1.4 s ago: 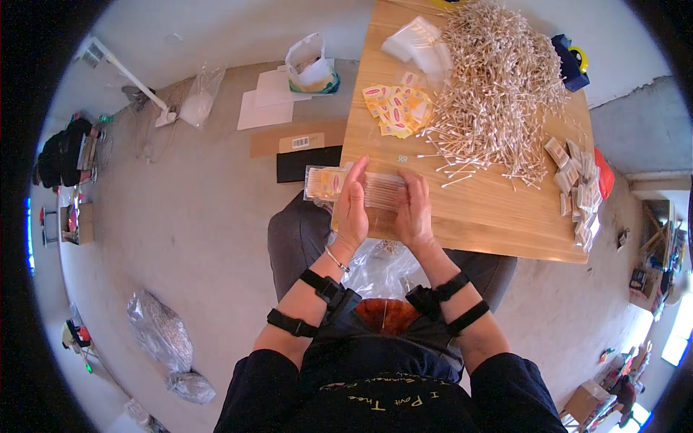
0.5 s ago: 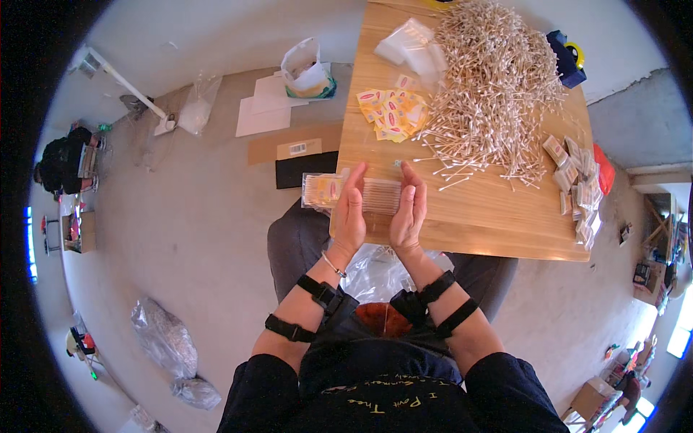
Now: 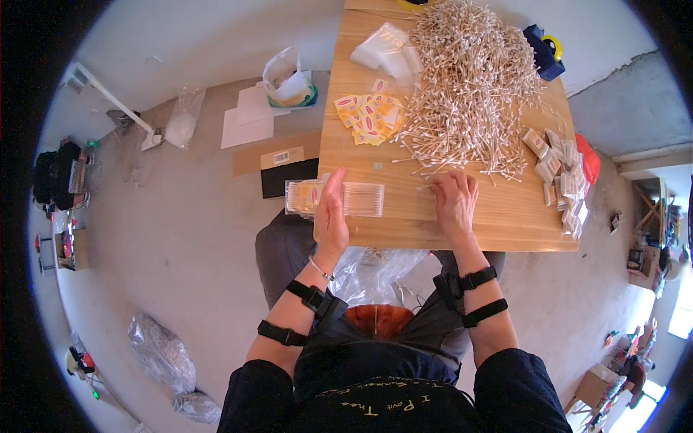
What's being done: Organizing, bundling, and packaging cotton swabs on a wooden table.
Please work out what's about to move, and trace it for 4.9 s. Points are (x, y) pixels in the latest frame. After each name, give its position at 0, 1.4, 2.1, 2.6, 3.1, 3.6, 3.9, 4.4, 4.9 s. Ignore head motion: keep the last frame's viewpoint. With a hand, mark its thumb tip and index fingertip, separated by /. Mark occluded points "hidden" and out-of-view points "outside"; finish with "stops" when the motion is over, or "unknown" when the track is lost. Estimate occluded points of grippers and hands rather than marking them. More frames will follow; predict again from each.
bundle of cotton swabs: (363, 199) (363, 200) (358, 199) (348, 195) stops
left hand: (329, 193)/(339, 169) (334, 196)/(339, 169) (331, 190)/(340, 167) (362, 238)/(356, 213) (370, 238)/(358, 209) (373, 236)/(357, 204) (373, 234)/(356, 203) (373, 226)/(356, 197) (373, 222)/(356, 194)
right hand: (438, 188)/(440, 176) (392, 181)/(391, 161) (353, 227)/(374, 182) (354, 231)/(375, 178) (355, 229)/(375, 179) (356, 226)/(374, 178) (359, 227)/(374, 179) (365, 220)/(374, 178) unknown

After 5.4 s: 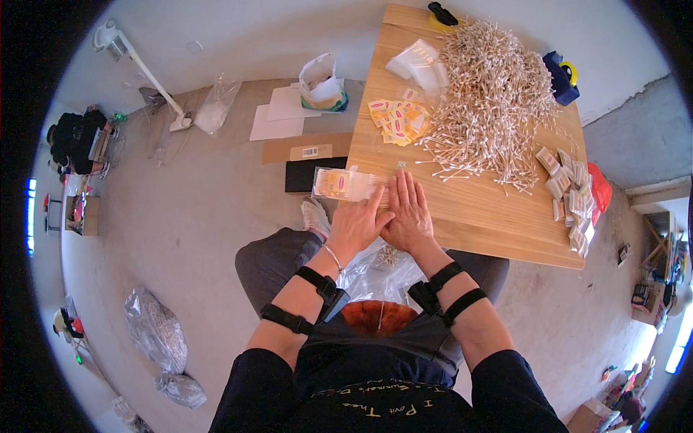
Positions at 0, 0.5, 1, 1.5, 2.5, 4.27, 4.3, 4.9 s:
bundle of cotton swabs: (369, 185) (368, 185) (367, 184) (379, 191) (372, 190) (344, 185) (344, 185) (336, 184)
left hand: (391, 213)/(378, 183) (378, 206)/(377, 179) (376, 205)/(377, 179) (370, 187)/(368, 167) (356, 175)/(365, 161) (324, 169)/(330, 157) (326, 169)/(332, 158) (304, 163)/(321, 151)

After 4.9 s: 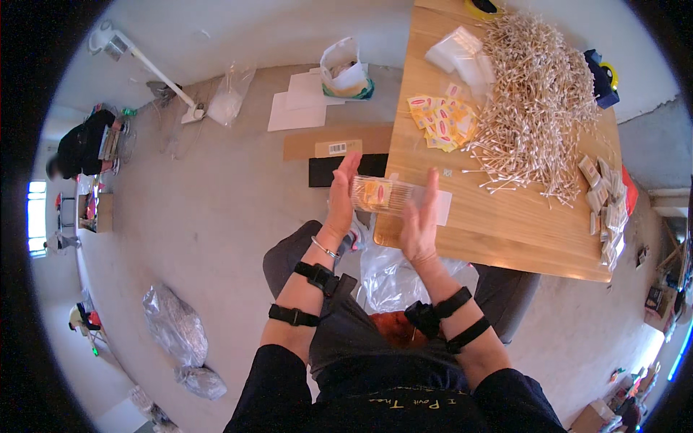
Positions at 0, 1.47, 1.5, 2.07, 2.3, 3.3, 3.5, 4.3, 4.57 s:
clear bag with yellow label: (374, 194) (353, 192) (361, 189) (367, 193) stops
bunch of loose cotton swabs: hidden hidden hidden (460, 202) (454, 210) (446, 218) (446, 212) (452, 219) (444, 217)
left hand: (336, 169)/(354, 151) (396, 203)/(385, 170) (408, 208)/(397, 174) (434, 227)/(439, 198) (437, 223)/(449, 204) (430, 205)/(433, 197) (433, 214)/(438, 200) (432, 225)/(438, 207) (434, 223)/(432, 189)
right hand: (395, 206)/(424, 173) (496, 189)/(501, 166) (501, 188)/(505, 168) (463, 213)/(463, 194) (462, 223)/(466, 200) (457, 236)/(456, 224) (450, 233)/(448, 220) (467, 230)/(467, 224) (463, 229)/(462, 222)

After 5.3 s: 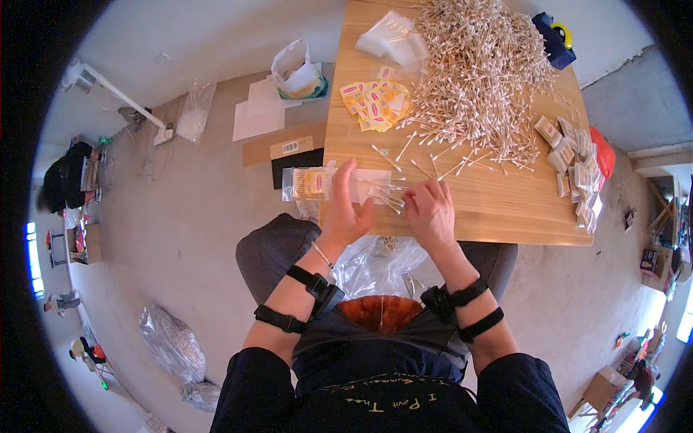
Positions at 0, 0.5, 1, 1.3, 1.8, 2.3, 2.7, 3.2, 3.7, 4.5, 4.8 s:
bunch of loose cotton swabs: (384, 195) (395, 192) (386, 189) (388, 187) (396, 193) (396, 193) (396, 193) (392, 193) (389, 192) (411, 218) (405, 207)
single cotton swab: hidden hidden hidden hidden (389, 195) (391, 211) (398, 239) hidden hidden hidden hidden
single cotton swab: hidden hidden hidden hidden hidden hidden hidden hidden hidden (426, 217) (449, 236)
left hand: (371, 198)/(353, 161) (380, 205)/(375, 171) (384, 203)/(363, 166) (374, 190)/(363, 167) (381, 185)/(386, 176) (375, 197)/(375, 196) (373, 216)/(371, 209) (385, 202)/(385, 185) (377, 187)/(375, 174) (380, 203)/(411, 216) (430, 235)/(436, 223)
right hand: (406, 199)/(408, 196) (408, 203)/(417, 187) (405, 181)/(404, 174) (405, 178)/(407, 174) (398, 205)/(397, 206) (396, 223)/(396, 214) (406, 237)/(409, 237) (400, 167)/(404, 167) (397, 169)/(406, 167) (433, 228)/(434, 218) (448, 245)/(446, 235)

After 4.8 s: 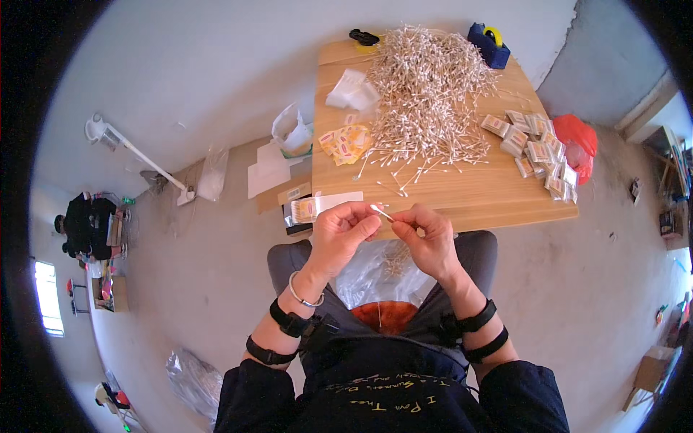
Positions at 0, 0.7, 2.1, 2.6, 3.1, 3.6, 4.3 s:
single cotton swab: (394, 219) (399, 250) hidden hidden hidden hidden hidden
left hand: (371, 215)/(379, 210) (369, 229)/(365, 210) (367, 224)/(360, 206) (369, 222)/(356, 199) (367, 222)/(361, 202) (367, 222)/(357, 199) (369, 223)/(358, 197)
right hand: (396, 226)/(392, 218) (407, 254)/(407, 252) (386, 194)/(388, 191) (388, 202)/(391, 198) (415, 203)/(412, 197) (403, 176)/(403, 170) (375, 175)/(368, 170)

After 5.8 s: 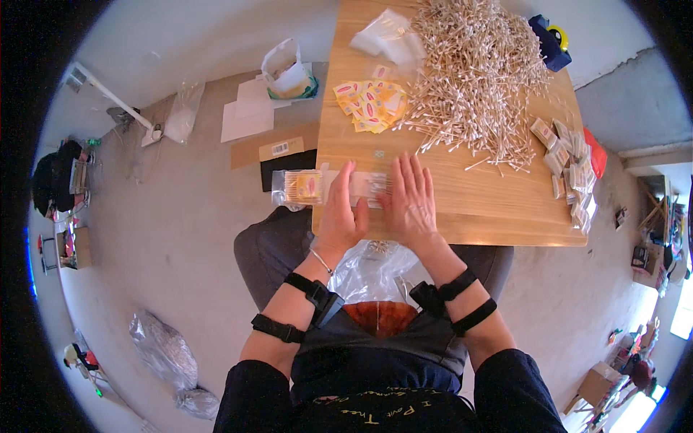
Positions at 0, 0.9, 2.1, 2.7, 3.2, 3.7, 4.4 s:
left hand: (361, 198)/(348, 162) (349, 186)/(345, 159) (346, 181)/(340, 153) (348, 172)/(343, 147) (344, 178)/(343, 153) (339, 177)/(346, 150) (320, 174)/(334, 149)

